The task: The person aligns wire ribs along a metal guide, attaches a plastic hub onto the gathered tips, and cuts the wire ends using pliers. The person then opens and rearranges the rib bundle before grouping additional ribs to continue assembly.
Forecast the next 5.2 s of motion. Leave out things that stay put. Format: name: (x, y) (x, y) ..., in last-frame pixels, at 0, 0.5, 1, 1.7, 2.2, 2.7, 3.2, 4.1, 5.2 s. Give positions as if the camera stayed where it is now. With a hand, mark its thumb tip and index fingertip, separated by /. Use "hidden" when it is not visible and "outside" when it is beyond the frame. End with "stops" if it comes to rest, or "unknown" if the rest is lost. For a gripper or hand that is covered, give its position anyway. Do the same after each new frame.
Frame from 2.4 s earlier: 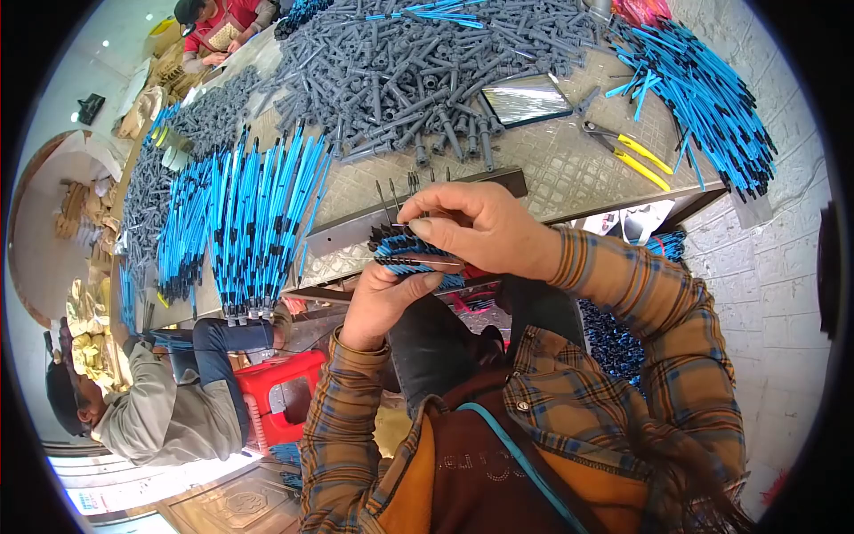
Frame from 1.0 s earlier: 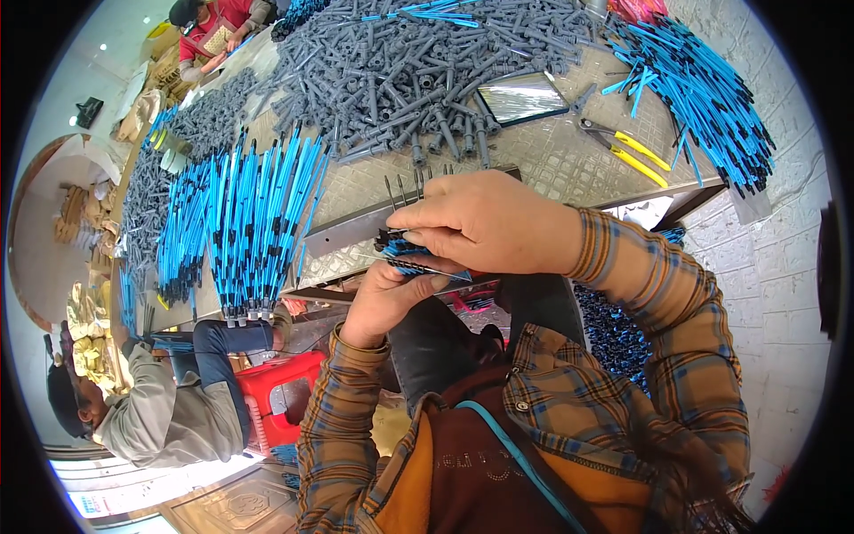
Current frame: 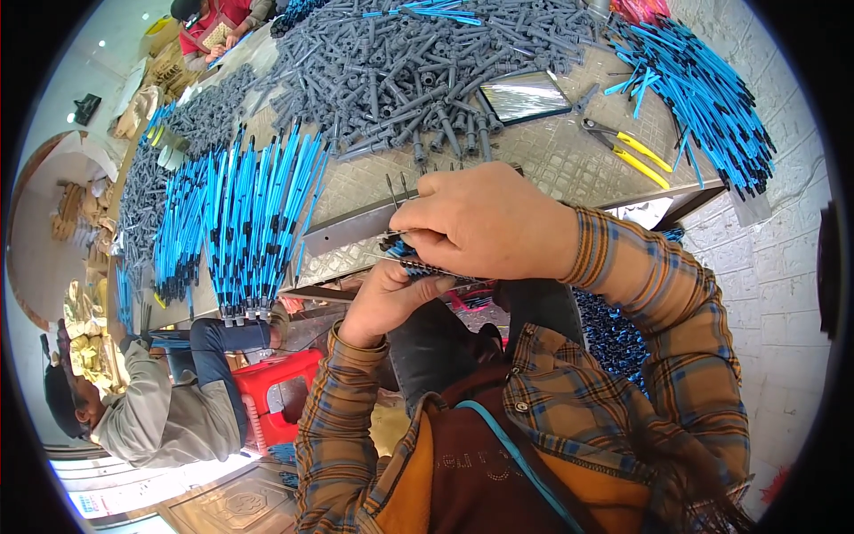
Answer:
bundle of blue and black umbrella ribs: (404, 251) (424, 256) (424, 267) (416, 256) (416, 255) (424, 259) (437, 253) (470, 265) (484, 387)
left hand: (445, 286)/(454, 270) (438, 284)/(451, 267) (447, 289)/(460, 271) (451, 286)/(455, 260) (452, 289)/(456, 269) (456, 286)/(461, 270) (461, 284)/(472, 273) (487, 301)/(497, 291) (488, 421)/(503, 411)
right hand: (428, 242)/(413, 226) (431, 235)/(413, 224) (435, 247)/(414, 233) (432, 242)/(409, 227) (434, 246)/(407, 224) (428, 239)/(413, 224) (434, 227)/(419, 215) (509, 247)/(515, 244) (579, 365)/(577, 366)

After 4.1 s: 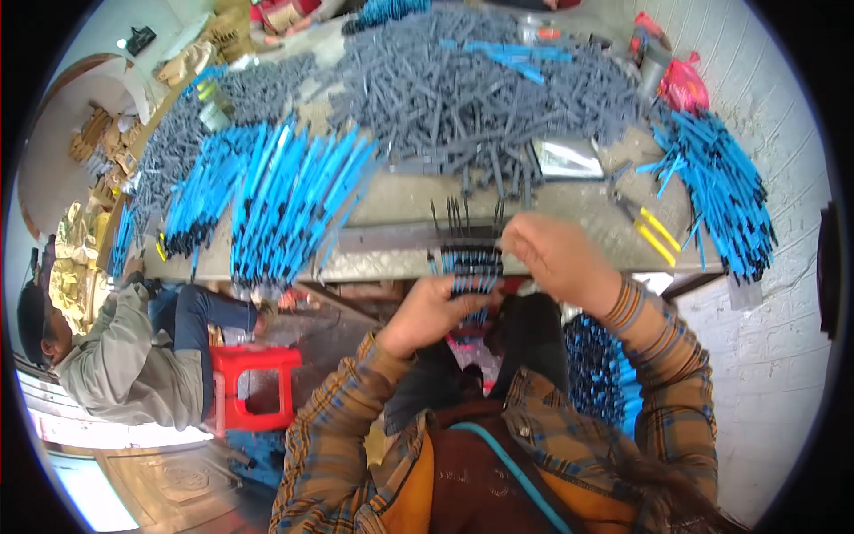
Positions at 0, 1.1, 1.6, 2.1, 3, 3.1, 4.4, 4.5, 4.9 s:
bundle of blue and black umbrella ribs: (470, 264) (484, 387) (501, 387) (503, 380) (490, 375) (490, 372) (492, 381) stops
left hand: (487, 300)/(496, 290) (488, 420)/(503, 410) (508, 419)/(522, 413) (510, 413)/(522, 406) (505, 401)/(516, 392) (504, 404)/(514, 395) (506, 419)/(515, 408) stops
right hand: (509, 247)/(514, 243) (579, 364)/(576, 366) (605, 367)/(604, 364) (607, 359)/(606, 354) (593, 344)/(590, 340) (590, 342)/(588, 335) (562, 337)/(560, 328) (554, 333)/(552, 325) (527, 328)/(525, 322)

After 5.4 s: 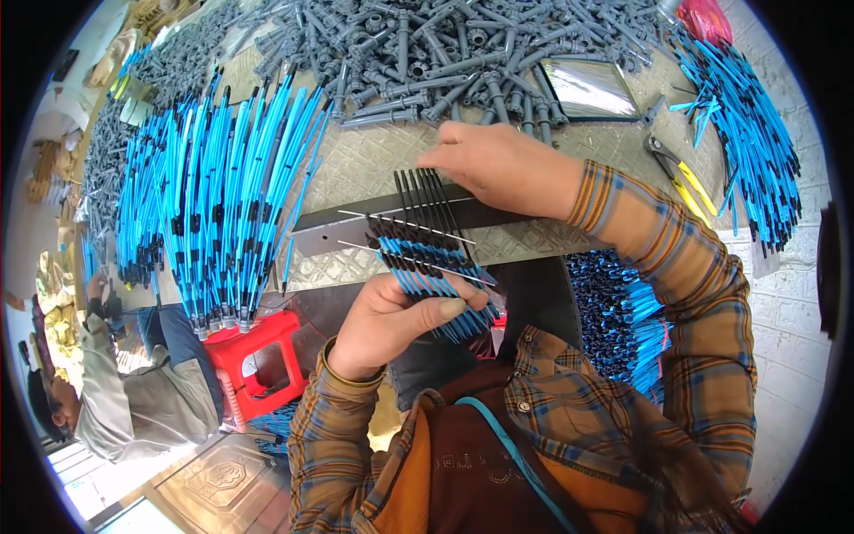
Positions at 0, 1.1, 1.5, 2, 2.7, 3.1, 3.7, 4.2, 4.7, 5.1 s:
bundle of blue and black umbrella ribs: (430, 260) (483, 283) (482, 394) (499, 390) (494, 329) (455, 328) (460, 325) (460, 331) (475, 314) (490, 314)
left hand: (454, 308)/(470, 292) (489, 343)/(500, 324) (471, 449)/(472, 435) (520, 436)/(526, 423) (494, 360)/(487, 340) (440, 336)/(436, 311) (406, 303)/(409, 296) (407, 301)/(408, 295) (402, 248)/(401, 222) (419, 70)/(413, 71)
right hand: (447, 175)/(428, 166) (517, 220)/(488, 208) (505, 357)/(483, 354) (505, 415)/(481, 382) (464, 365)/(460, 335) (443, 328)/(443, 326) (442, 331)/(441, 331) (442, 332)/(440, 330) (458, 324)/(451, 324) (478, 312)/(472, 314)

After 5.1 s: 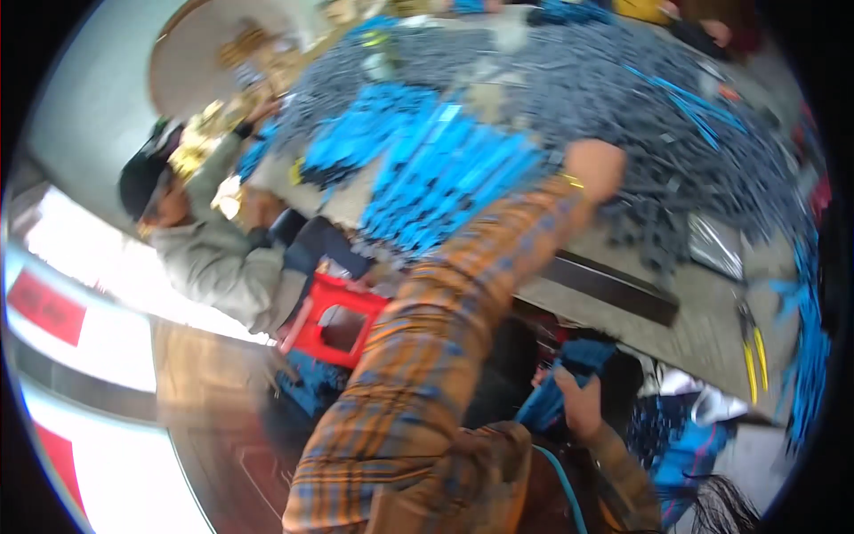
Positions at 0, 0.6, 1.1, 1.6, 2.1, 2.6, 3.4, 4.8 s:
bundle of blue and black umbrella ribs: (563, 379) (546, 380) (535, 367) (532, 369) (533, 367) (532, 365) (537, 366) (525, 369)
gray plastic hub: hidden hidden (508, 283) (510, 305) (517, 302) (517, 303) (523, 307) (522, 318)
left hand: (608, 175)/(603, 174) (569, 176)/(571, 149) (499, 273)/(515, 262) (499, 291)/(520, 284) (508, 288)/(527, 278) (519, 320)/(534, 297) (517, 326)/(531, 294) (515, 335)/(535, 307)
right hand: (557, 371)/(550, 372) (543, 367)/(534, 371) (520, 366)/(515, 369) (518, 364)/(512, 369) (520, 364)/(514, 366) (515, 366)/(513, 367) (531, 356)/(516, 362) (525, 356)/(504, 362)

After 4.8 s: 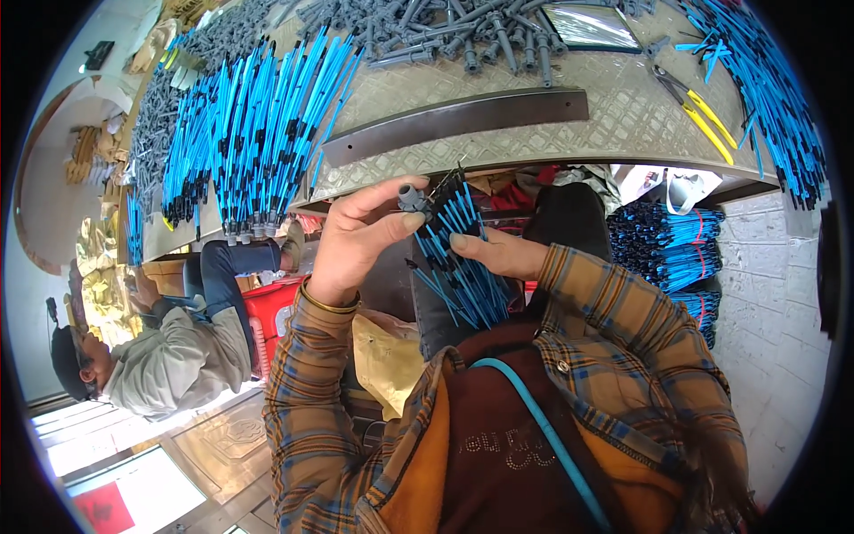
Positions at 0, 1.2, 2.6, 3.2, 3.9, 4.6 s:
bundle of blue and black umbrella ribs: (456, 251) (444, 268) (488, 268) (485, 267) (488, 268) (488, 261)
gray plastic hub: (412, 200) (390, 205) (441, 211) (440, 206) (449, 207) (455, 211)
left hand: (416, 222)/(418, 180) (410, 223)/(395, 198) (444, 232)/(458, 203) (448, 225)/(459, 189) (457, 229)/(458, 182) (459, 224)/(457, 186)
right hand: (449, 237)/(437, 258) (438, 246)/(433, 242) (480, 242)/(472, 255) (472, 258)/(473, 249) (479, 249)/(466, 249) (493, 251)/(491, 225)

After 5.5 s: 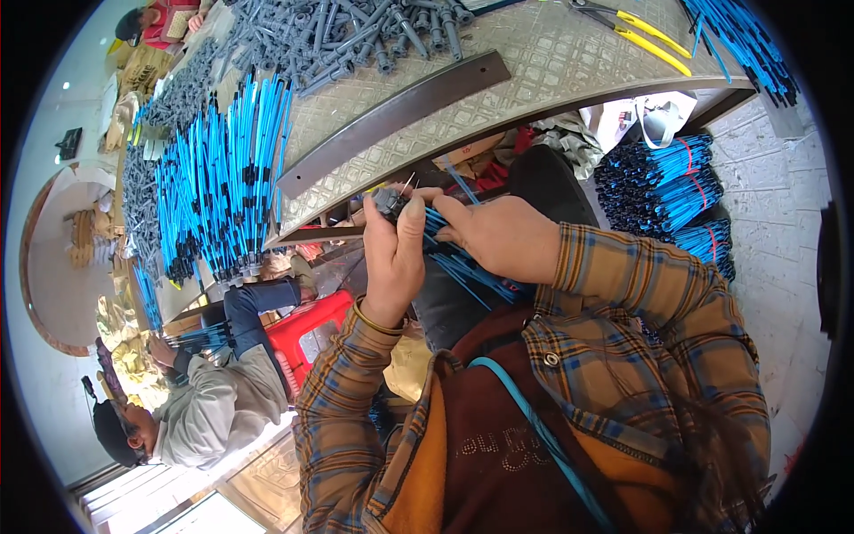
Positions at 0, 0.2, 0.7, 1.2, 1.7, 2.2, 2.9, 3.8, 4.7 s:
bundle of blue and black umbrella ribs: (451, 251) (449, 248) (443, 251) (436, 273) (422, 295) (424, 264) (479, 270) (495, 246) (487, 265)
gray plastic hub: (390, 203) (385, 199) (372, 206) (366, 232) (325, 303) (381, 260) (452, 244) (456, 231) (476, 242)
yellow-handled pliers: (632, 29) (632, 29) (632, 29) (632, 29) (632, 29) (632, 29) (632, 29) (627, 20) (544, 212)
left hand: (410, 201)/(410, 191) (406, 194)/(405, 186) (378, 203)/(398, 191) (396, 210)/(388, 213) (338, 288)/(343, 285) (403, 241)/(393, 242) (477, 241)/(461, 234) (483, 220)/(474, 221) (498, 245)/(485, 234)
right hand: (447, 241)/(440, 205) (443, 236)/(438, 201) (433, 229)/(431, 214) (437, 246)/(429, 234) (458, 264)/(454, 262) (479, 207)/(464, 176) (470, 236)/(468, 226) (627, 37)/(634, 24) (585, 234)/(564, 213)

